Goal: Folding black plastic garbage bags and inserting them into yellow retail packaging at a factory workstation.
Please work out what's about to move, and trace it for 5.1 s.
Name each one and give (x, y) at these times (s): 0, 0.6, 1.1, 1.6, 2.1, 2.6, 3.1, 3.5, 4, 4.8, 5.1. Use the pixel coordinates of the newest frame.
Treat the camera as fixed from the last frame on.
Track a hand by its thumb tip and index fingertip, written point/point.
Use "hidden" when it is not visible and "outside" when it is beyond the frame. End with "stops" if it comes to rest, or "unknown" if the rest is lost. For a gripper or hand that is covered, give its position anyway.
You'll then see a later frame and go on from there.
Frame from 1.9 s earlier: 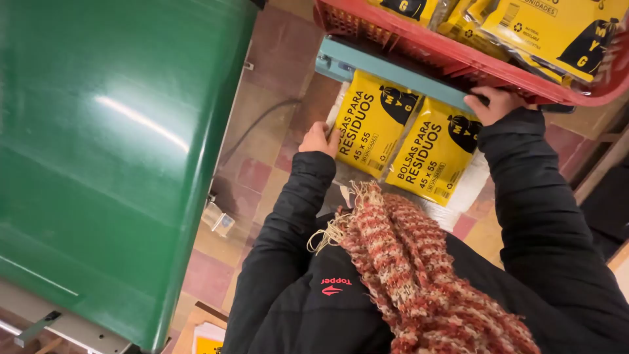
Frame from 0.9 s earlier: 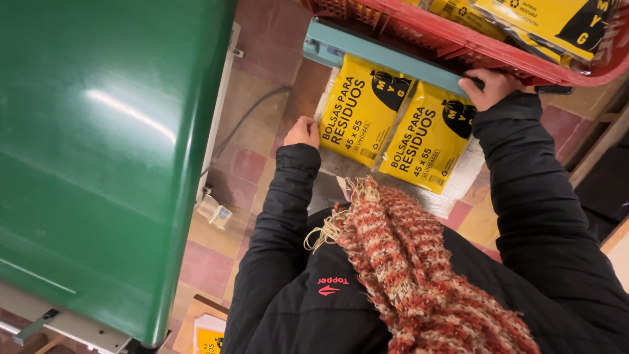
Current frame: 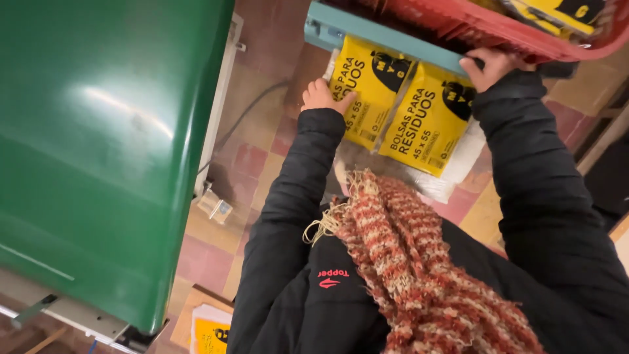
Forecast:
yellow pack of garbage bags: (367, 93) (370, 103) (314, 104) outside hidden hidden hidden hidden hidden hidden hidden
yellow pack of garbage bags: (429, 119) (431, 128) (412, 155) outside hidden hidden hidden hidden hidden hidden hidden
light blue heat sealer lever: (425, 51) (410, 60) (410, 60) (410, 60) (410, 60) hidden hidden hidden hidden hidden hidden
stack of black garbage bags: hidden outside outside outside outside outside outside outside outside (42, 195) (6, 207)
stack of black garbage bags: hidden (51, 77) (51, 77) (51, 77) (51, 77) (94, 37) (69, 80) stops
left hand: (354, 95)/(326, 86) (356, 100)/(340, 93) (289, 117)/(285, 100) (215, 116)/(210, 96) (180, 168)/(148, 160) (109, 169)/(86, 167) (61, 217)/(24, 222) (31, 251)/(17, 250) (7, 260)/(3, 254) (34, 247)/(34, 246) (38, 235)/(40, 236)
right hand: (462, 65)/(468, 59) (451, 124)/(473, 127) (424, 166)/(435, 137) outside (160, 19)/outside (188, 28)/outside (6, 164)/(38, 159) (48, 177)/(55, 171) (27, 171)/(71, 196) (9, 145)/outside outside

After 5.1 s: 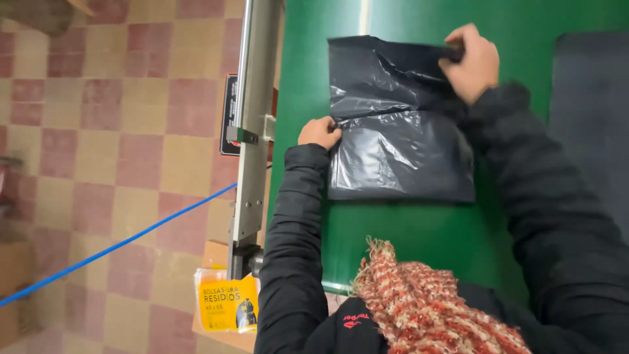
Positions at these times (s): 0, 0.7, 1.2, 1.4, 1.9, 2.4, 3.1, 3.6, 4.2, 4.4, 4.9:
stack of black garbage bags: (398, 123) (399, 169) (402, 158) (398, 164) (406, 207) (427, 213) (419, 222) stops
stack of black garbage bags: (594, 123) (594, 123) (594, 123) (594, 123) (594, 123) (594, 123) outside outside outside (622, 161) outside
left hand: (340, 129)/(334, 125) (372, 147)/(369, 127) (392, 162)/(385, 133) (382, 188)/(361, 143) (376, 246)/(374, 237) (385, 185)/(376, 183) (594, 353)/(612, 315) outside (563, 166)/(550, 160) (573, 164)/(562, 156) (551, 153)/(536, 153)
right hand: (442, 62)/(453, 46) (440, 212)/(440, 186) (377, 156)/(392, 123) (423, 162)/(447, 127) (384, 251)/(378, 229) (450, 227)/(436, 220) outside outside outside outside outside

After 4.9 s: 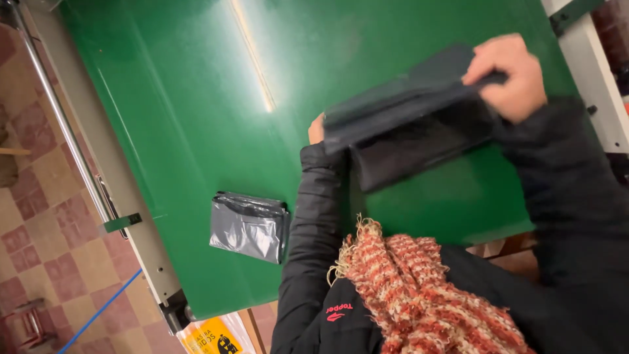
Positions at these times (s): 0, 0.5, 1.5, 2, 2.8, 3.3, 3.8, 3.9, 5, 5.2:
stack of black garbage bags: (413, 116) (401, 116) (419, 115) (444, 138) (446, 94) (455, 115) (464, 137) (467, 157) (392, 192) (374, 186)
yellow printed packaging sleeve: (212, 336) (212, 336) (212, 336) (212, 336) (212, 336) (214, 331) (186, 308) (236, 249) (314, 186) (317, 170)
left hand: (339, 116)/(333, 121) (328, 116)/(325, 117) (392, 196)/(388, 188) (407, 147)/(394, 142) (277, 305)/(276, 300) (236, 317)/(234, 321) (213, 299)/(209, 298) (278, 248)/(276, 245) (355, 223)/(347, 209) (315, 226)/(301, 220)
right hand: (480, 84)/(469, 80) (488, 134)/(478, 137) (413, 190)/(410, 153) (473, 167)/(460, 167) (403, 173)/(397, 164) unknown

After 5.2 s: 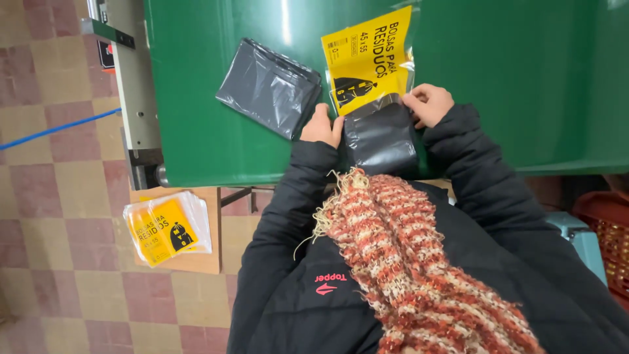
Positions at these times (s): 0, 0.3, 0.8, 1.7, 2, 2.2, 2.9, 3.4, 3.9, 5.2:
stack of black garbage bags: (269, 88) (269, 88) (269, 88) (324, 117) (318, 123) (313, 132) (324, 144) (305, 148) (293, 138) hidden
yellow printed packaging sleeve: (369, 61) (382, 83) (381, 86) hidden hidden hidden (381, 103) stops
yellow printed packaging sleeve: (163, 229) (163, 229) (163, 229) (150, 231) (164, 225) (169, 225) (256, 75) (254, 72) (254, 72) (313, 31)
left hand: (347, 116)/(333, 107) (349, 137)/(343, 133) (335, 125)/(327, 120) (182, 221)/(174, 221) (185, 217)/(182, 218) (180, 218)/(183, 220) (273, 105)/(270, 101) (294, 105)/(296, 89) (248, 131)/(240, 130) (244, 33)/(234, 22)
right hand: (408, 94)/(409, 100) (421, 127)/(422, 138) (450, 102)/(450, 116) (319, 116)/(325, 104) (314, 128)/(313, 116) (308, 135)/(305, 122) (332, 144)/(333, 121) (304, 138)/(312, 116) (309, 99)/(311, 101) (385, 43)/(381, 46)

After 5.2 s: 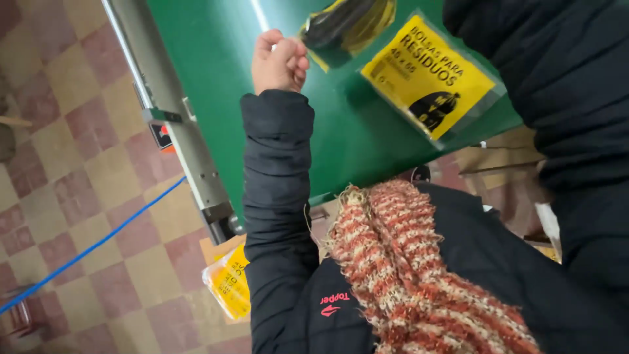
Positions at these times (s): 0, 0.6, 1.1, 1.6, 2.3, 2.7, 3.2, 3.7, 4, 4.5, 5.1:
yellow printed packaging sleeve: (429, 79) (420, 78) (473, 49) (487, 68) (536, 179) (600, 247) outside outside outside outside outside
yellow printed packaging sleeve: (349, 28) (425, 66) (471, 42) (472, 73) (519, 175) (563, 212) (604, 200) (590, 191) (595, 191) (595, 190) outside
left hand: (295, 49)/(283, 43) (452, 70)/(444, 40) (525, 65)/(486, 13) (484, 95)/(484, 30) (532, 159)/(540, 147) (598, 184)/(593, 181) outside outside/(628, 139) outside outside outside
right hand: (416, 13)/(411, 18) (491, 90)/(493, 91) (546, 57)/(565, 48) (521, 78)/(524, 79) (587, 199)/(585, 185) outside outside outside outside outside outside

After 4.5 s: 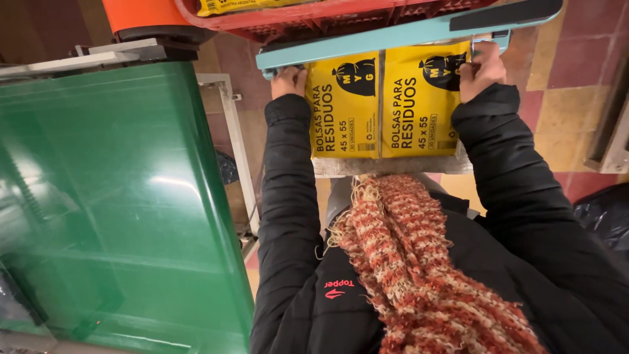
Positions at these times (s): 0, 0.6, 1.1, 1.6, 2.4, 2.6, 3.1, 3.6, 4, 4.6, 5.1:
light blue heat sealer lever: (409, 33) (409, 33) (409, 33) (402, 28) (383, 31) (403, 8) outside outside outside (403, 4) (393, 16)
yellow printed packaging sleeve: (424, 100) (425, 95) (424, 95) (425, 95) (383, 126) stops
left hand: (305, 71)/(300, 72) (372, 106)/(359, 70) (381, 121)/(375, 77) (436, 125)/(441, 74) (387, 175)/(393, 160) (374, 324)/(416, 282) (414, 287)/(467, 228) (390, 311)/(460, 240) (399, 302)/(459, 232) (301, 295)/(351, 257) (330, 104)/(292, 97)
right hand: (467, 65)/(478, 48) (408, 105)/(427, 66) (409, 124)/(415, 79) (442, 19)/(450, 14) (427, 31)/(431, 19) (438, 5)/outside outside outside outside outside (428, 13)/(439, 5)

